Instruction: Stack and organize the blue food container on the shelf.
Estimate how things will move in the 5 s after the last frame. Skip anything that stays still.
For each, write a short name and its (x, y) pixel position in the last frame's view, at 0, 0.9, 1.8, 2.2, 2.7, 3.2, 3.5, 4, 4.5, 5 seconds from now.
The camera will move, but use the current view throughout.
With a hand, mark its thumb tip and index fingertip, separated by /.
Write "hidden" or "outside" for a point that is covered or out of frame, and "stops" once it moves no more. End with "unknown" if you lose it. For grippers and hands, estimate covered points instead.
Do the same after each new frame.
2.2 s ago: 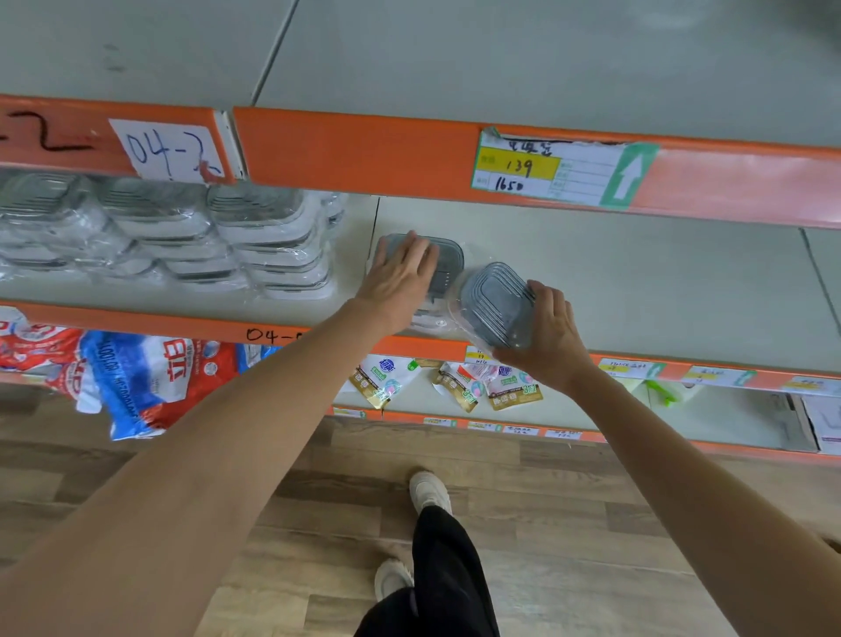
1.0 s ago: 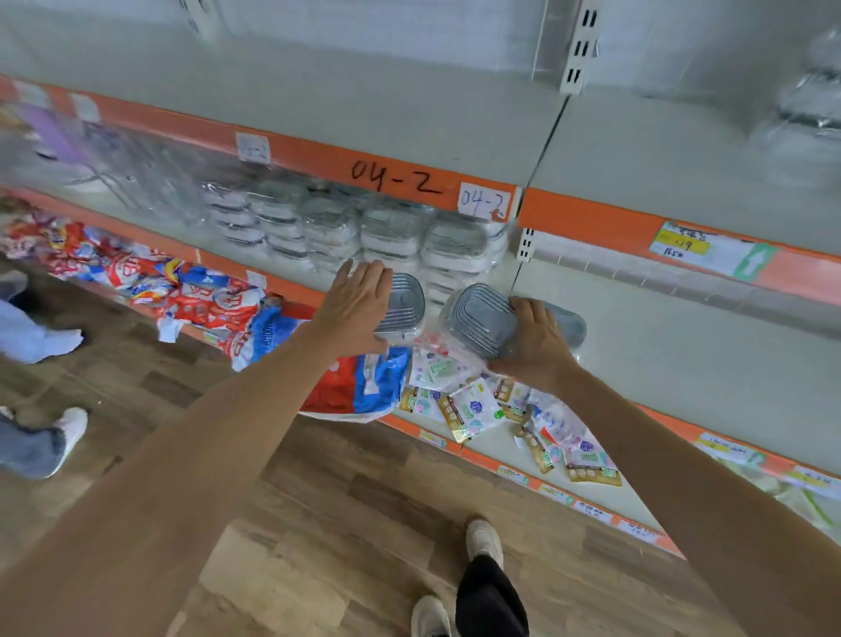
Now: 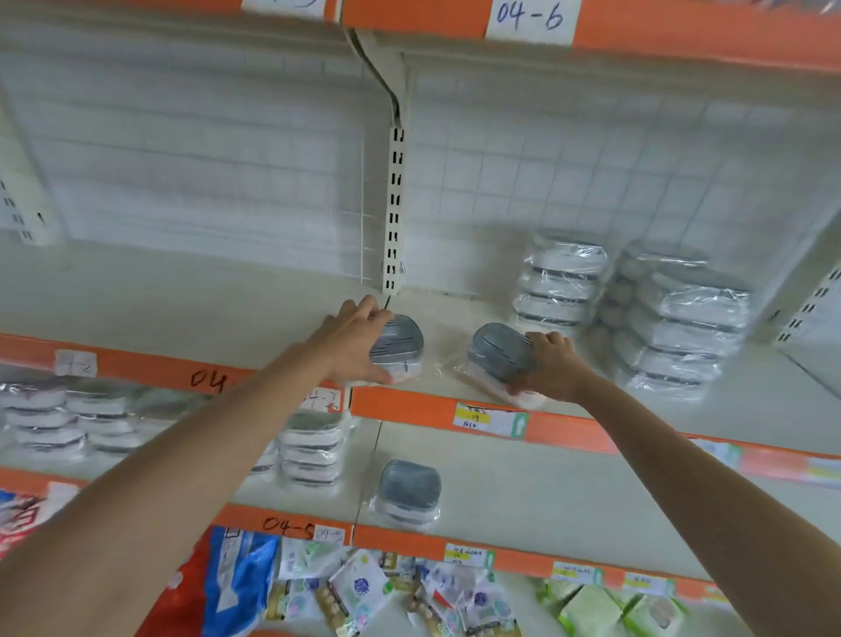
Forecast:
blue-lidded wrapped container: (499, 361) (550, 378) (549, 374) (558, 376) (543, 393) (505, 374) (518, 371) (557, 367) (563, 361) (564, 368)
blue-lidded wrapped container: (392, 345) (557, 342) (555, 338) (556, 330) (547, 354) (539, 339) (525, 334) (561, 331) stops
left hand: (397, 378)/(394, 312) (564, 361)/(559, 317) (525, 344)/(528, 301) (524, 373)/(531, 314) (497, 353)/(502, 335) (465, 365)/(462, 350) (479, 366)/(475, 359) (534, 354)/(514, 352) (538, 354)/(518, 348) (525, 363)/(519, 351)
right hand: (500, 388)/(522, 341) (574, 348)/(571, 322) (553, 340)/(573, 325) (595, 334)/(528, 319) (587, 365)/(528, 318) (531, 355)/(545, 324) (521, 356)/(520, 313) (563, 346)/(542, 303) (570, 335)/(548, 299) (570, 341)/(548, 305)

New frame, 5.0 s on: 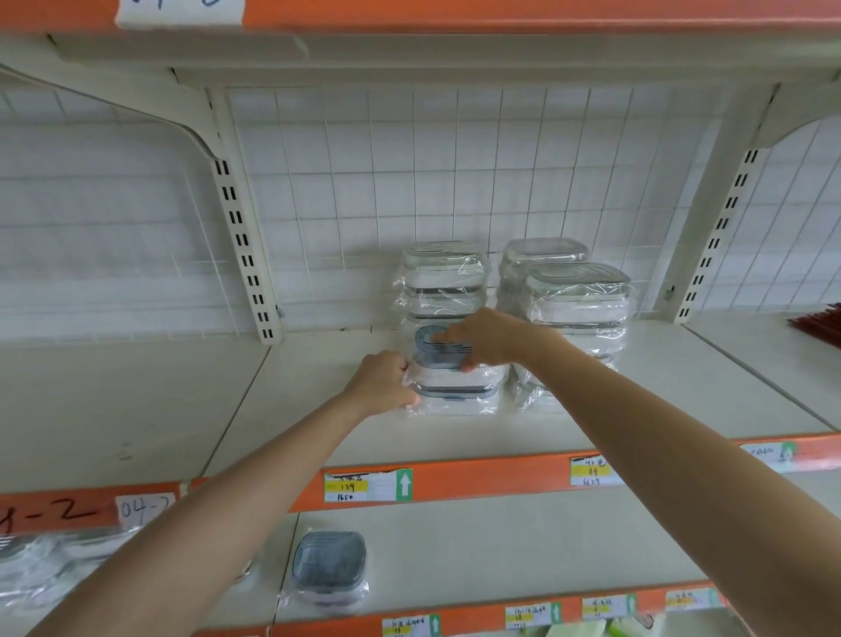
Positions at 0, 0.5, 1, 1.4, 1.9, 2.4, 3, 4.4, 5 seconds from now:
blue-lidded wrapped container: (328, 562) (328, 562) (328, 562) (328, 562) (328, 562) (388, 585) (417, 596) (326, 465) (451, 312)
blue-lidded wrapped container: (328, 596) (328, 596) (328, 596) (328, 596) (328, 596) (328, 596) (328, 578) (184, 495) (331, 341)
left hand: (412, 401)/(405, 387) (404, 404)/(404, 394) (244, 498)/(245, 504) outside/(236, 634) outside/(257, 626) (308, 618)/(312, 582) (336, 618)/(346, 545) (210, 531)/(191, 435) (358, 361)/(336, 303)
right hand: (455, 367)/(428, 329) (464, 352)/(444, 336) (283, 508)/(267, 483) outside/(304, 612) (330, 603)/(344, 525) (397, 631)/(417, 572) (427, 634)/(444, 571) (324, 541)/(357, 437) (452, 341)/(449, 275)

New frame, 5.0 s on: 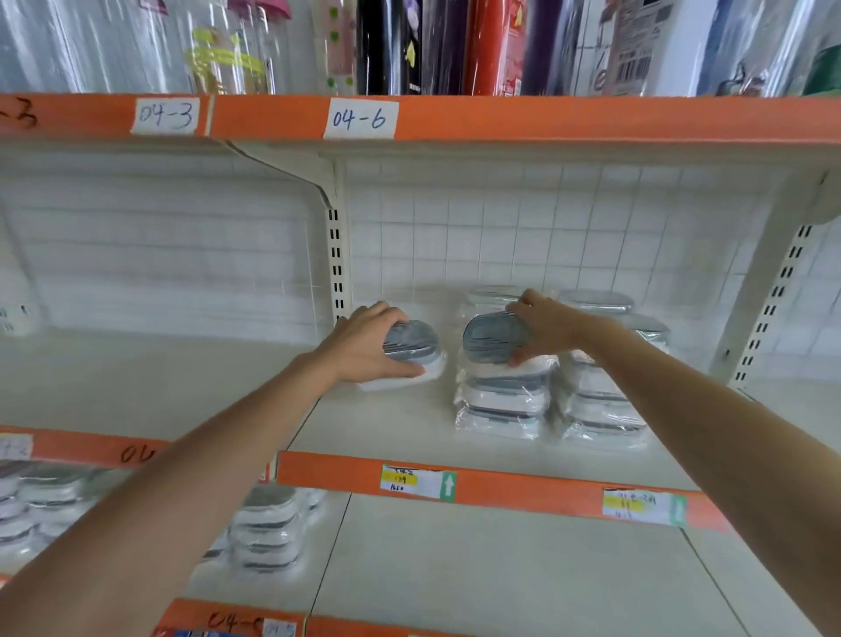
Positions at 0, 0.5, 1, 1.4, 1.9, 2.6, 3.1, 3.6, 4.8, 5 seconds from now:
blue-lidded wrapped container: (503, 344) (503, 366) stops
blue-lidded wrapped container: (405, 352) (484, 319) (511, 332) (505, 335) (507, 329) stops
green-lidded wrapped container: (264, 501) (264, 501) (264, 501) (264, 501) (264, 501) (264, 501) (264, 501) (264, 501) (308, 532) (335, 546)
left hand: (424, 370)/(410, 324) (506, 332)/(488, 295) (506, 364)/(513, 304) (495, 365)/(479, 294) (475, 354)/(461, 326) (261, 464)/(268, 450) (165, 618)/(176, 590) (219, 573)/(219, 549) (244, 549)/(257, 505) (257, 542)/(280, 486)
right hand: (502, 367)/(505, 312) (526, 347)/(517, 289) (539, 339)/(527, 296) (523, 350)/(512, 312) (526, 346)/(520, 309) (344, 451)/(331, 424) (264, 632)/(265, 576) (278, 592)/(291, 540) (303, 566)/(340, 522) (329, 584)/(365, 546)

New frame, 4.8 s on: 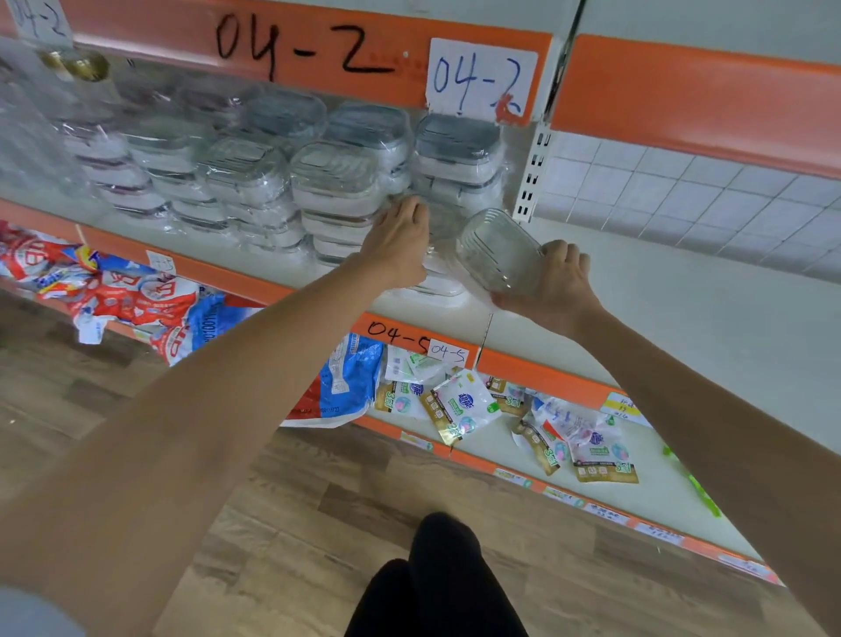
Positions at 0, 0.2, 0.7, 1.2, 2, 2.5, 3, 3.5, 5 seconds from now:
green-lidded wrapped container: (497, 256) (530, 282) (529, 336) (594, 322) outside outside outside outside outside
green-lidded wrapped container: (431, 236) (437, 233) (432, 259) (398, 226) outside outside outside outside outside
left hand: (409, 262)/(420, 210) (421, 258)/(448, 192) (427, 311)/(434, 229) (396, 303)/(429, 161) outside outside outside outside outside
right hand: (491, 296)/(538, 253) (519, 322)/(566, 288) (529, 379)/(570, 322) (610, 400)/(652, 258) outside outside outside outside outside

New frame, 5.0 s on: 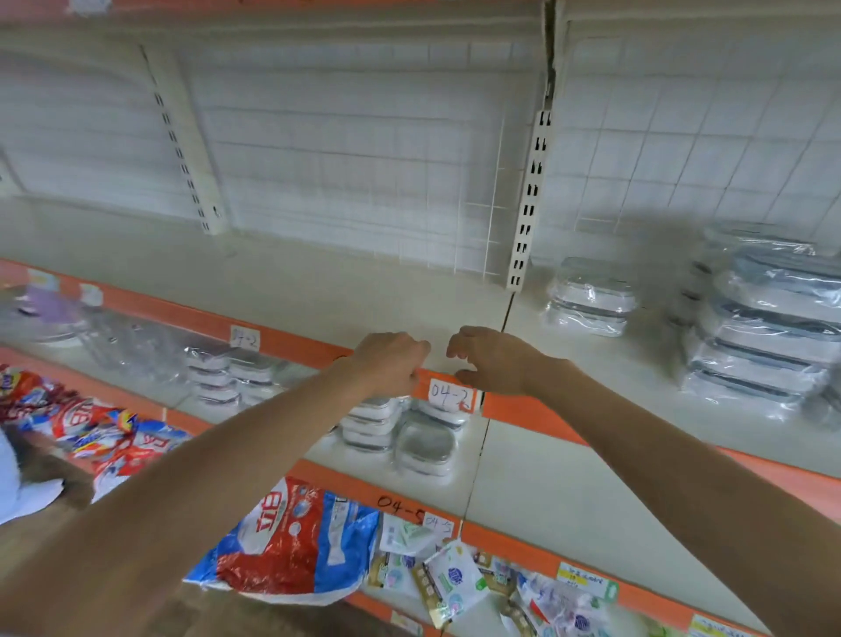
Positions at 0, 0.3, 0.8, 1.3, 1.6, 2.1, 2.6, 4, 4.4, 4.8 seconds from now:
green-lidded wrapped container: (427, 443) (427, 443) (427, 443) (427, 443) (423, 463) (477, 492) (499, 529) (365, 389) (517, 373) (570, 327)
green-lidded wrapped container: (424, 470) (424, 470) (424, 470) (424, 470) (424, 470) (434, 469) (445, 466) (277, 354) (425, 328) (496, 287)
left hand: (413, 366)/(412, 362) (342, 435)/(349, 419) (364, 480)/(368, 462) (395, 486)/(396, 466) (393, 491)/(392, 475) (415, 494)/(421, 466) (430, 487)/(454, 445) (287, 377)/(281, 321) (434, 353)/(435, 291) (511, 306)/(505, 254)
right hand: (456, 368)/(447, 350) (393, 454)/(384, 429) (430, 506)/(433, 466) (426, 461)/(429, 430) (428, 492)/(436, 456) (469, 518)/(501, 484) (496, 559)/(528, 522) (365, 427)/(394, 358) (517, 409)/(545, 342) (564, 360)/(589, 299)

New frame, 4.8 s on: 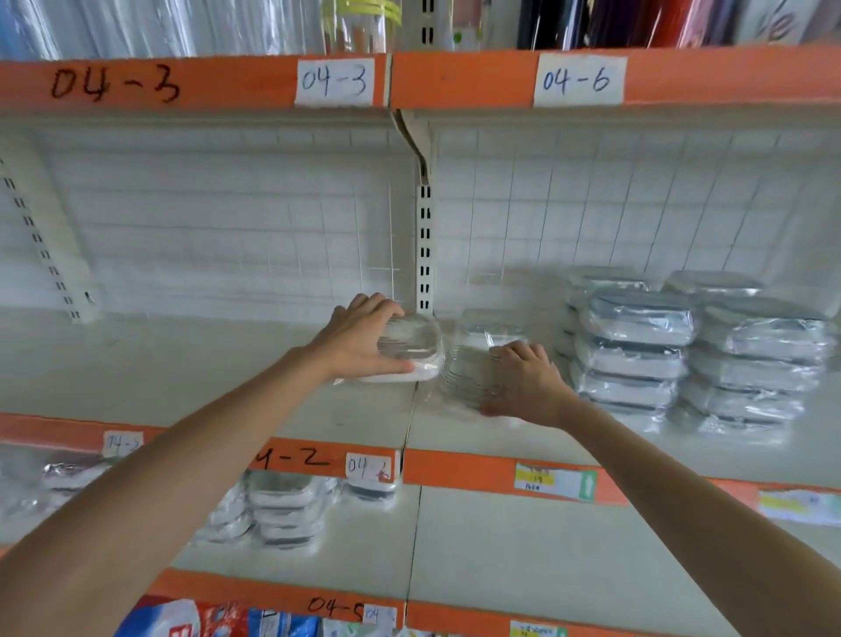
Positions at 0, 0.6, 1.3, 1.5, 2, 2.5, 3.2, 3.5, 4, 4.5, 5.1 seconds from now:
green-lidded wrapped container: (474, 376) (494, 292) (492, 316) (492, 316) (492, 316) (492, 316) (492, 316) (492, 316) (492, 316) hidden hidden
green-lidded wrapped container: (401, 348) (426, 284) (495, 281) (494, 283) (494, 284) (501, 283) (501, 283) (501, 283) (501, 283) hidden hidden
left hand: (417, 365)/(406, 315) (441, 299)/(426, 267) (513, 294)/(503, 267) (487, 310)/(479, 260) (488, 305)/(465, 272) (445, 321)/(442, 307) (290, 428)/(287, 421) (226, 509)/(232, 487) (246, 593)/(254, 564) (347, 513)/(347, 492) (363, 470)/(365, 434)
right hand: (475, 408)/(489, 346) (494, 310)/(502, 269) (530, 280)/(514, 245) (516, 292)/(504, 266) (507, 299)/(507, 270) (515, 288)/(502, 265) (376, 415)/(366, 402) (300, 499)/(294, 484) (330, 591)/(334, 550) (384, 537)/(400, 510) (374, 501)/(395, 479)

